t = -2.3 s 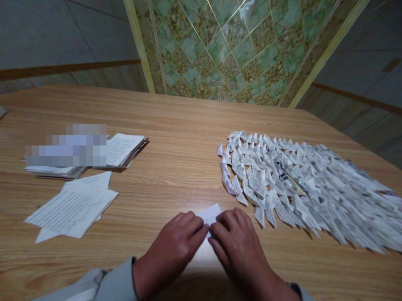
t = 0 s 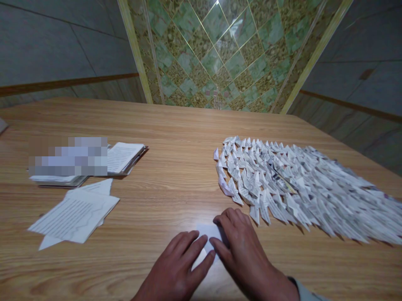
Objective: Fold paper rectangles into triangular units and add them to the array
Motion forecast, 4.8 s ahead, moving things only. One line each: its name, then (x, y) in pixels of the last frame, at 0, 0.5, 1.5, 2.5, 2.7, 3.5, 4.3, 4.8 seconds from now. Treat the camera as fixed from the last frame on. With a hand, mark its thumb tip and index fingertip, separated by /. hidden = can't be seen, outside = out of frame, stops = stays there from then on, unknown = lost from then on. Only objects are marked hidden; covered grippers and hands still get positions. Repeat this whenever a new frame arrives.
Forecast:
left hand: (205, 262)/(216, 251) (208, 263)/(216, 253) (203, 261)/(213, 249) (199, 254)/(211, 249) (199, 249)/(206, 243) (199, 230)/(196, 222) (196, 234)/(199, 226) (208, 244)/(210, 250)
right hand: (215, 238)/(214, 230) (214, 239)/(210, 234) (211, 233)/(207, 229) (214, 236)/(212, 235) (213, 235)/(213, 240) (216, 230)/(211, 220) (217, 229)/(213, 227) (226, 227)/(222, 230)

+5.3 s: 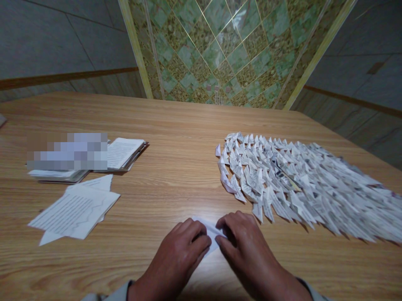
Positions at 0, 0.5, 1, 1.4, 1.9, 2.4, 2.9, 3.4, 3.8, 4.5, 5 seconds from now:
small white folded paper: (212, 233) (211, 232) (210, 233) (210, 236) (209, 236) (210, 235) (207, 235) (208, 233) (211, 234) (210, 241) (213, 225)
left hand: (212, 244)/(210, 249) (212, 244)/(211, 248) (211, 244)/(211, 248) (206, 237)/(216, 226) (203, 225)/(202, 230) (206, 234)/(210, 229) (196, 238)/(204, 228) (182, 233)/(195, 224) (204, 227)/(212, 219) (207, 236)/(210, 234) (208, 228)/(201, 237)
right hand: (221, 239)/(218, 233) (216, 238)/(212, 230) (215, 235)/(210, 233) (217, 234)/(213, 230) (220, 229)/(221, 235) (217, 233)/(216, 239) (222, 242)/(213, 242) (224, 248)/(222, 250) (219, 242)/(221, 247) (216, 241)/(216, 236) (218, 221)/(221, 233)

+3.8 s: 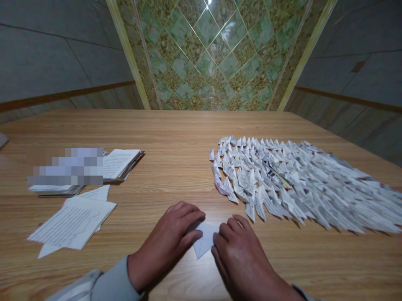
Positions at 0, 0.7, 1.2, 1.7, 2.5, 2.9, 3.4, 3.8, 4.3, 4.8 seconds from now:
small white folded paper: (205, 237) (204, 244) (205, 227) (203, 226) (203, 226) (203, 224) (203, 222) (204, 221) (205, 233) (206, 245)
left hand: (197, 230)/(205, 222) (201, 239)/(204, 237) (199, 230)/(194, 240) (193, 233)/(190, 239) (193, 227)/(188, 229) (195, 226)/(195, 228) (200, 229)/(200, 232) (206, 224)/(204, 227) (199, 223)/(200, 237) (205, 235)/(203, 247)
right hand: (213, 244)/(215, 249) (211, 244)/(210, 239) (209, 223)/(213, 235) (210, 235)/(212, 242) (215, 228)/(217, 234) (212, 226)/(210, 229) (204, 231)/(208, 234) (206, 223)/(210, 230) (215, 225)/(218, 233) (204, 239)/(208, 242)

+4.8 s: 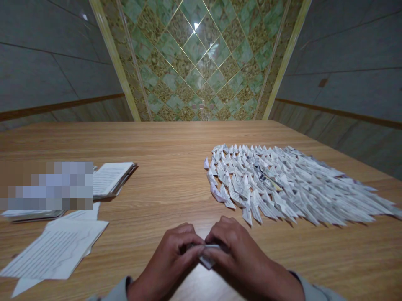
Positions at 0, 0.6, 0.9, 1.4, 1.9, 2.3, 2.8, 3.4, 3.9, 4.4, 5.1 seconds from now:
small white folded paper: (208, 255) (213, 220) (208, 228) (200, 233) (201, 242) (202, 241) (205, 244) (194, 242) (197, 237) (198, 238) (202, 252)
left hand: (206, 244)/(204, 257) (195, 225)/(196, 235) (207, 240)/(213, 245) (206, 237)/(208, 237) (205, 232)/(203, 245) (206, 232)/(204, 243) (211, 258)/(209, 238) (195, 232)/(195, 221) (199, 231)/(200, 226) (197, 227)/(200, 227) (206, 237)/(204, 251)
right hand: (205, 249)/(209, 251) (219, 217)/(219, 226) (211, 226)/(213, 232) (203, 249)/(203, 245) (201, 241)/(201, 241) (202, 237)/(202, 240) (214, 252)/(203, 231) (204, 250)/(197, 244) (208, 241)/(199, 242) (210, 244)/(198, 241) (206, 233)/(209, 247)

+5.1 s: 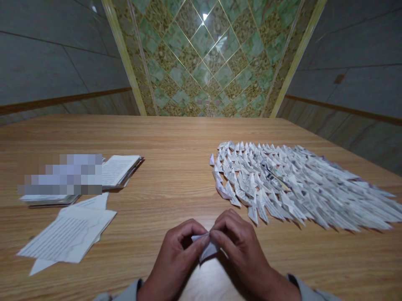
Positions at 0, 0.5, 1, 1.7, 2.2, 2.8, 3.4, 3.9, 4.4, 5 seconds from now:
small white folded paper: (208, 247) (214, 228) (210, 238) (216, 233) (213, 232) (215, 241) (212, 239) (214, 243) stops
left hand: (212, 233)/(209, 246) (210, 232)/(204, 224) (208, 233)/(211, 239) (208, 233)/(209, 230) (210, 239)/(205, 238) (206, 232)/(204, 237) (211, 237)/(211, 245) (212, 240)/(220, 243) (211, 237)/(216, 234) (213, 235)/(213, 243)
right hand: (212, 229)/(214, 243) (222, 214)/(221, 222) (209, 232)/(209, 239) (219, 218)/(222, 229) (216, 219)/(221, 223) (209, 228)/(216, 235) (209, 234)/(213, 237) (213, 233)/(217, 243) (213, 230)/(218, 239) (214, 226)/(221, 237)

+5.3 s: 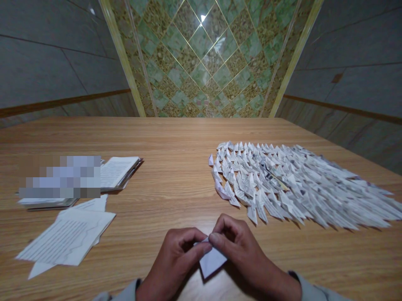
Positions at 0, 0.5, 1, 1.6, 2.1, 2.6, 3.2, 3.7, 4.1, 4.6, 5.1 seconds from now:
small white folded paper: (211, 259) (207, 239) (206, 228) (210, 238) (211, 229) (209, 241) (211, 241) (210, 241) (209, 238) stops
left hand: (214, 242)/(211, 256) (208, 229)/(207, 240) (209, 236)/(209, 240) (213, 245)/(207, 259) (198, 225)/(204, 225) (210, 250)/(205, 247) (206, 245)/(206, 248) (202, 236)/(201, 244) (201, 236)/(201, 243) (201, 235)/(199, 241) (199, 232)/(199, 239)
right hand: (209, 234)/(217, 245) (210, 228)/(218, 246) (212, 232)/(223, 247) (213, 237)/(222, 247) (214, 229)/(219, 237) (209, 249)/(212, 246) (213, 256)/(214, 246) (213, 247)/(213, 244) (213, 240)/(214, 241) (214, 239)/(214, 236) (217, 230)/(219, 236)

